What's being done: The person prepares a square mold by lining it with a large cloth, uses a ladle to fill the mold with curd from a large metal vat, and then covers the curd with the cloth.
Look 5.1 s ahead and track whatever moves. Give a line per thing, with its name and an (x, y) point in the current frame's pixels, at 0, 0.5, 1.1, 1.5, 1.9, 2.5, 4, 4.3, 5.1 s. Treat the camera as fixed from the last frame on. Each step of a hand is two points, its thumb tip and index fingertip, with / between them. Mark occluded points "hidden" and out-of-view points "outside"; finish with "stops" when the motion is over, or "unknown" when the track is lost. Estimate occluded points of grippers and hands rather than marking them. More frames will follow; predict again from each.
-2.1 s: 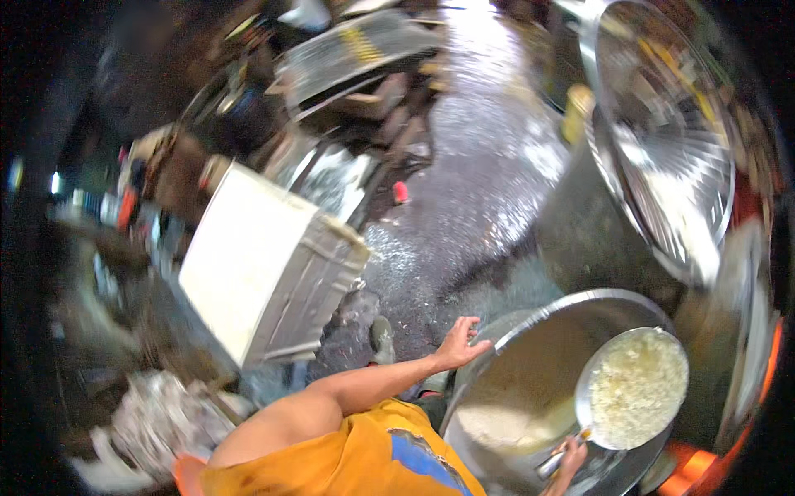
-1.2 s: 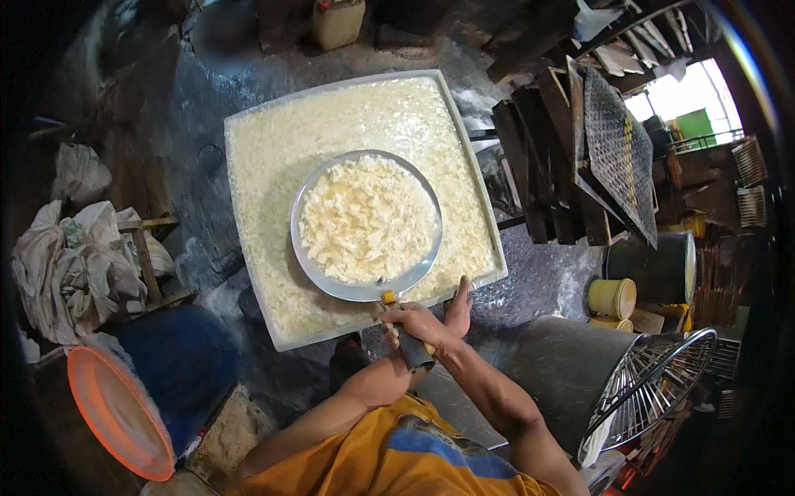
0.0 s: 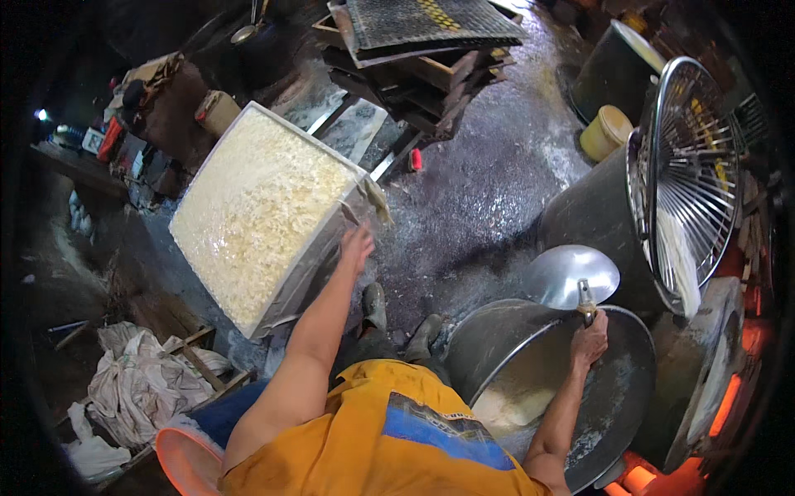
large metal ladle: (571, 278) (579, 296) (601, 309) stops
large cream lining cloth: (313, 263) (313, 263) (315, 282) (328, 281) (309, 283) (201, 234) (240, 207) (227, 195) (217, 195)
left hand: (357, 230)/(358, 233) (344, 322)/(342, 330) (324, 304)/(329, 296) (324, 341)/(327, 330) (267, 394)/(270, 380) (111, 408)/(114, 400) (148, 239)/(154, 238) (141, 239)/(139, 243) (181, 260)/(178, 256)
right hand: (588, 322)/(595, 315) (605, 323)/(610, 315) (419, 316)/(421, 304) (421, 229)/(414, 233) (490, 164)/(484, 165) outside (257, 66)/(262, 70) (266, 66)/(269, 62) (278, 112)/(275, 105)

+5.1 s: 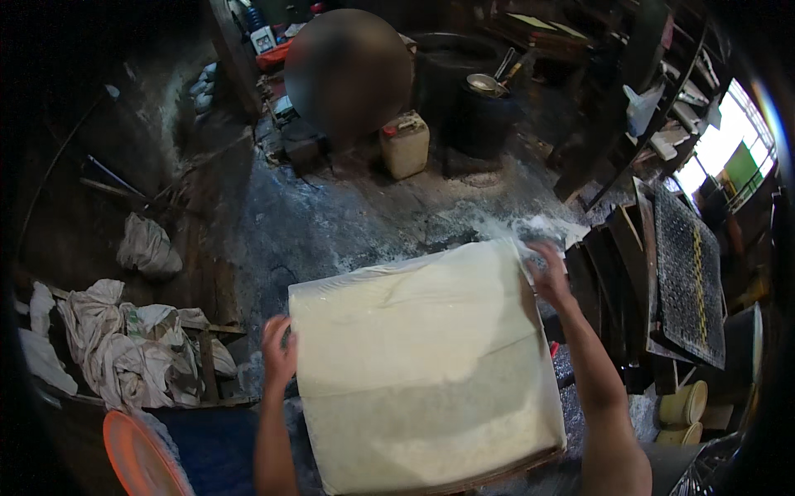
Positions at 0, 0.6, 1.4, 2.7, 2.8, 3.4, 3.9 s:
large cream lining cloth: (420, 366) (427, 372) (447, 399) (521, 397) stops
black woven mat with yellow stripe: (689, 275) (689, 275) (689, 275) (702, 300) (699, 307) (607, 356) (529, 364)
left hand: (286, 337)/(283, 327) (303, 299)/(302, 297) (289, 477)/(288, 469) (546, 375)/(542, 361) (565, 368)/(560, 356) (563, 421)/(557, 406) (444, 435)/(428, 436)
right hand: (527, 266)/(531, 254) (557, 187)/(552, 193) (576, 413)/(574, 406) (662, 355)/(665, 351) (656, 364)/(660, 360) (659, 372)/(657, 371) (615, 380)/(621, 366)

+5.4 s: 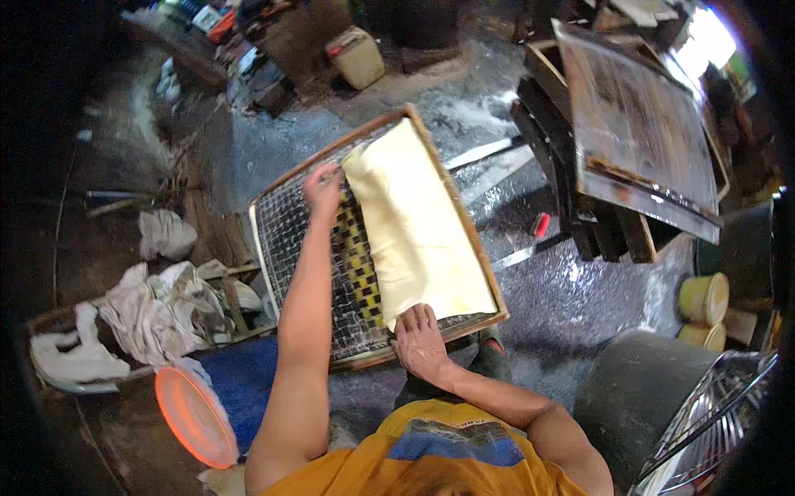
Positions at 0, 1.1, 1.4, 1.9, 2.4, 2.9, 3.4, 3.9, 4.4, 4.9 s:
large cream lining cloth: (416, 229) (294, 287) (362, 235) (380, 235) (329, 240) (329, 240) hidden hidden hidden hidden
flat wooden press board: (638, 134) (638, 134) (638, 134) (638, 134) (657, 133) (511, 236) (335, 267) (367, 256) (367, 260) (377, 235)
left hand: (337, 174)/(334, 170) (274, 330)/(276, 316) (335, 298)/(331, 291) (361, 224)/(353, 200) (558, 147)/(557, 150) (388, 324)/(394, 318) (284, 336)/(290, 340) (289, 338)/(291, 332) (301, 335)/(286, 330) (315, 314)/(299, 310)
right hand: (401, 338)/(404, 313) (257, 250)/(253, 241) (493, 154)/(501, 144) (645, 345)/(649, 343) (715, 202)/(707, 212) (647, 319)/(638, 329) (500, 254)/(508, 277) (518, 248)/(515, 253) (497, 264)/(505, 264) (662, 255)/(666, 254)

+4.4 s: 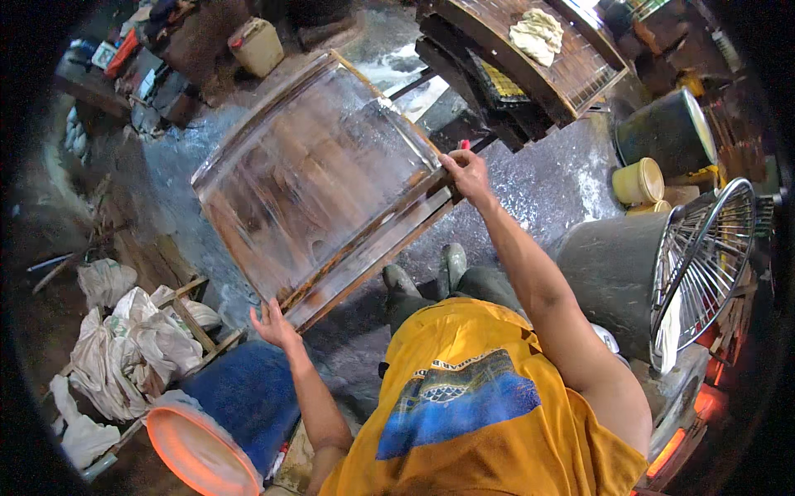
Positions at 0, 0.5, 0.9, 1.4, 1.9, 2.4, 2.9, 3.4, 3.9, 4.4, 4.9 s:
flat wooden press board: (323, 188) (331, 155) (331, 155) (331, 155) (331, 155) hidden hidden hidden hidden hidden hidden
square wooden mold with grid bottom: (528, 43) (528, 43) (509, 72) (528, 60) (515, 85) (504, 81) (518, 86) (522, 88) (523, 95) (519, 95) (504, 107)
left hand: (272, 301)/(252, 306) (286, 256)/(267, 257) (482, 66)/(478, 72) (467, 65)/(455, 66) (448, 85)/(433, 78) (437, 90)/(433, 80) (457, 120)/(417, 127) (449, 172)/(446, 174) (448, 177)/(448, 177) (434, 82)/(434, 90) (408, 24)/(412, 31)
right hand: (443, 157)/(449, 160) (576, 118)/(579, 118) (625, 75)/(618, 77) (639, 108)/(627, 108) (618, 109)/(604, 108) (605, 95)/(590, 95) (619, 133)/(612, 132) (615, 145)/(605, 146) (610, 154)/(605, 154) (605, 108)/(608, 90) (589, 63)/(584, 42)

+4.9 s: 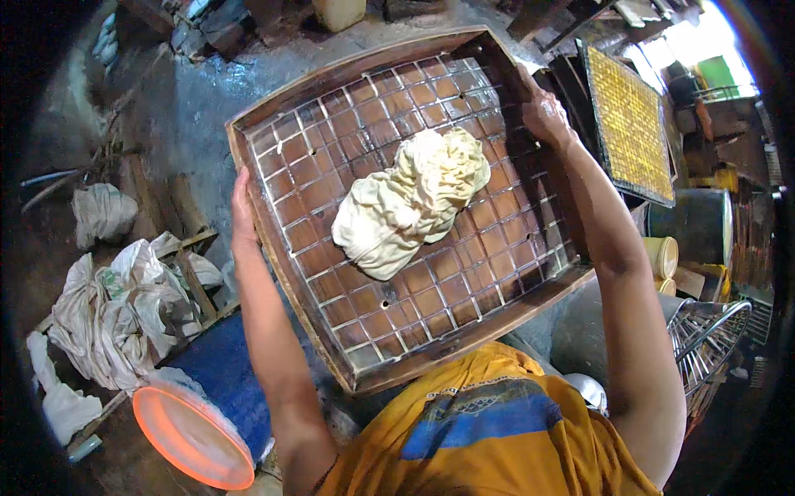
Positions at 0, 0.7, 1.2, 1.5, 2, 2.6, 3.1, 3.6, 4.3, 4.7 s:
square wooden mold with grid bottom: (407, 211) (426, 237) stops
damp pale yellow cloth: (411, 201) (431, 168) (702, 235) (694, 326) (662, 337) (645, 335) (623, 311) (631, 392) (624, 480) (627, 465)
left hand: (241, 170)/(258, 163) (435, 240)/(410, 167) (629, 212)/(627, 138) (705, 291)/(704, 272) (695, 293)/(685, 295) (667, 321)/(669, 313) (625, 284)/(627, 280) (673, 379)/(682, 380) (634, 450)/(656, 420) (679, 479)/(709, 449)
right hand: (532, 105)/(522, 69) (476, 157)/(469, 131) (733, 305)/(749, 275) (696, 366)/(708, 324) (664, 347)/(671, 333) (638, 330)/(636, 317) (631, 316)/(625, 307) (633, 371)/(635, 363) unknown

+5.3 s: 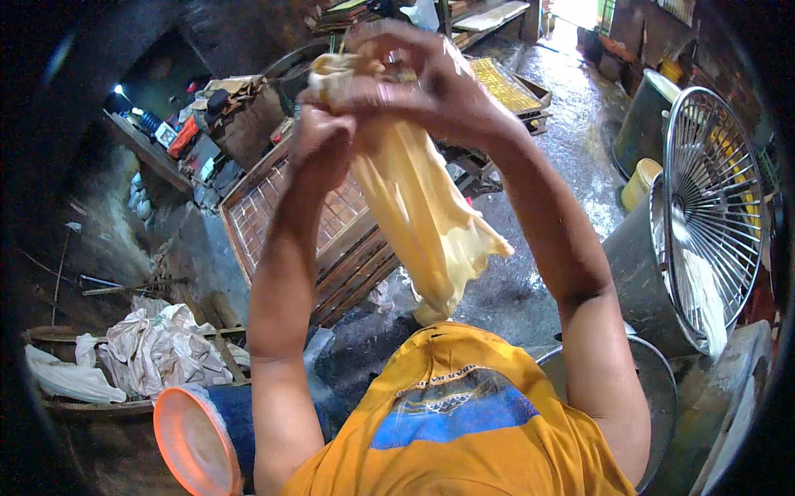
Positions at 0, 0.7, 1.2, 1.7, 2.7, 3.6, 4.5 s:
damp pale yellow cloth: (416, 205) (357, 189) (299, 189) (324, 198) (399, 230) (391, 296) (241, 122)
left hand: (380, 102)/(379, 80) (218, 82)/(234, 86) (207, 83)/(242, 75) (194, 128)/(196, 134) (267, 308)/(265, 302) (249, 364)/(248, 358) unknown
right hand: (350, 103)/(356, 56) (413, 94)/(407, 88) (327, 204)/(331, 177) (366, 162)/(373, 136) (508, 112)/(494, 87) (535, 206)/(527, 205) outside

